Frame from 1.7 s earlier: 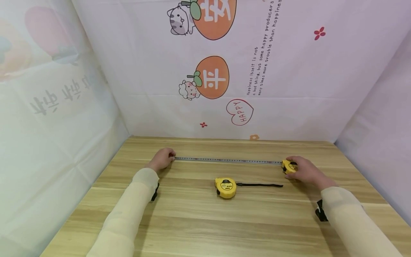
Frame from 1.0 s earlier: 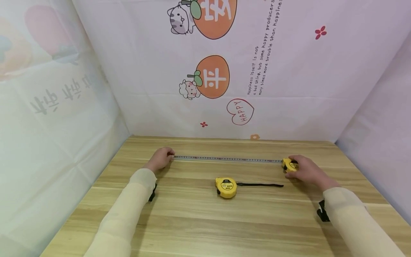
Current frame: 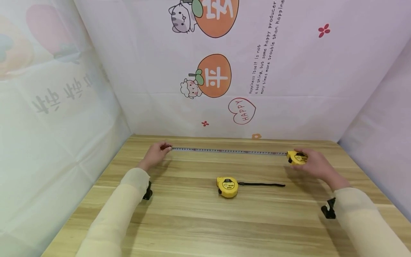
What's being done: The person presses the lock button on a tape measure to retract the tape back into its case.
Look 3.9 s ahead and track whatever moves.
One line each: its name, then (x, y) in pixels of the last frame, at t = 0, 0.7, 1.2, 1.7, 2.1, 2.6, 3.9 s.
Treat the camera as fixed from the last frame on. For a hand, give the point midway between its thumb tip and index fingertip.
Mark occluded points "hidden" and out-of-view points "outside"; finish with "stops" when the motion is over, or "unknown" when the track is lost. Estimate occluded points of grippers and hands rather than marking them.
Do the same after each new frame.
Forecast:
yellow tape measure with black strap: (297, 158) (302, 155) (303, 152) (304, 150) (304, 150) (306, 151) (307, 152)
left hand: (176, 147) (172, 144) (169, 141) (167, 139) stops
right hand: (296, 159) (298, 155) (300, 152) (300, 150) (300, 150) (302, 151) (299, 158)

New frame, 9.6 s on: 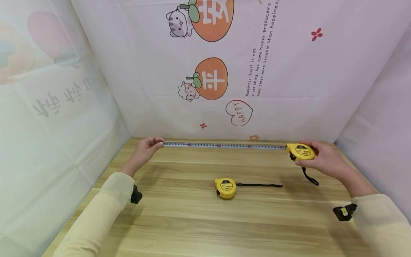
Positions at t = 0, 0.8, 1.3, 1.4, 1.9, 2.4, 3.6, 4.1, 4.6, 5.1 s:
yellow tape measure with black strap: (301, 151) (300, 152) (297, 153) (297, 153) (295, 153) (292, 152) (287, 152) (286, 151) (284, 151) (282, 151)
left hand: (167, 143) (171, 144) (173, 144) (173, 144) (174, 144) (176, 144) (178, 144) stops
right hand: (302, 152) (301, 151) (299, 153) (298, 153) (296, 153) (294, 152) (289, 152) (287, 152) (285, 151) (284, 151)

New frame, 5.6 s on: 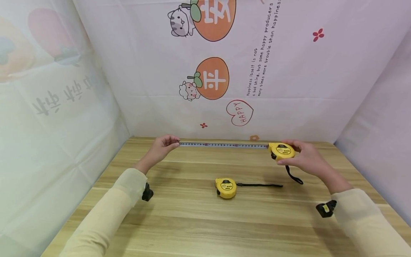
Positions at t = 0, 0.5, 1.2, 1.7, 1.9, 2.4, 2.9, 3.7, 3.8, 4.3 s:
yellow tape measure with black strap: (282, 151) (281, 151) (280, 151) (279, 151) (278, 151) (276, 151) (275, 151) (274, 151) stops
right hand: (284, 151) (282, 151) (281, 151) (280, 151) (280, 151) (279, 151) (277, 152) (275, 152) stops

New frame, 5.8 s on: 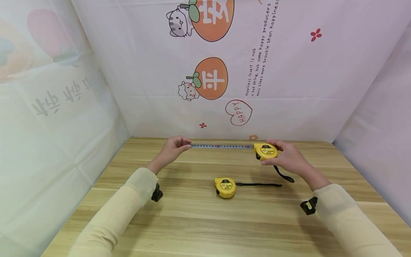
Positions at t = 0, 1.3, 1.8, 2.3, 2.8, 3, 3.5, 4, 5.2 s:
yellow tape measure with black strap: (266, 151) (262, 151) (261, 151) (259, 152) (258, 152) (257, 151) (255, 151) (254, 151) (251, 151)
left hand: (195, 145) (197, 146) (198, 146) (200, 146) (203, 147) (203, 147) (205, 146) (205, 146) (209, 147)
right hand: (268, 152) (264, 153) (262, 153) (260, 153) (259, 153) (258, 153) (257, 152) (256, 152) (252, 152)

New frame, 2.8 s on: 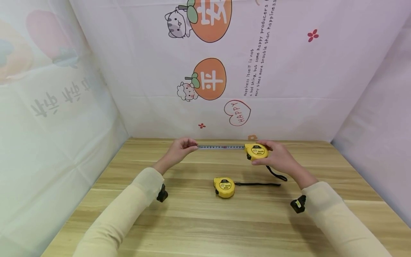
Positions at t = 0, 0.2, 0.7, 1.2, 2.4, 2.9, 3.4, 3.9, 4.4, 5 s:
yellow tape measure with black strap: (256, 151) (256, 151) (254, 151) (253, 151) (250, 151) (248, 151) (247, 151) (245, 152) stops
left hand: (201, 147) (202, 147) (204, 147) (204, 146) (208, 147) (209, 148) (210, 147) (211, 148) (212, 148) (214, 148)
right hand: (258, 153) (257, 153) (255, 152) (254, 152) (251, 152) (249, 152) (247, 152) (246, 153) stops

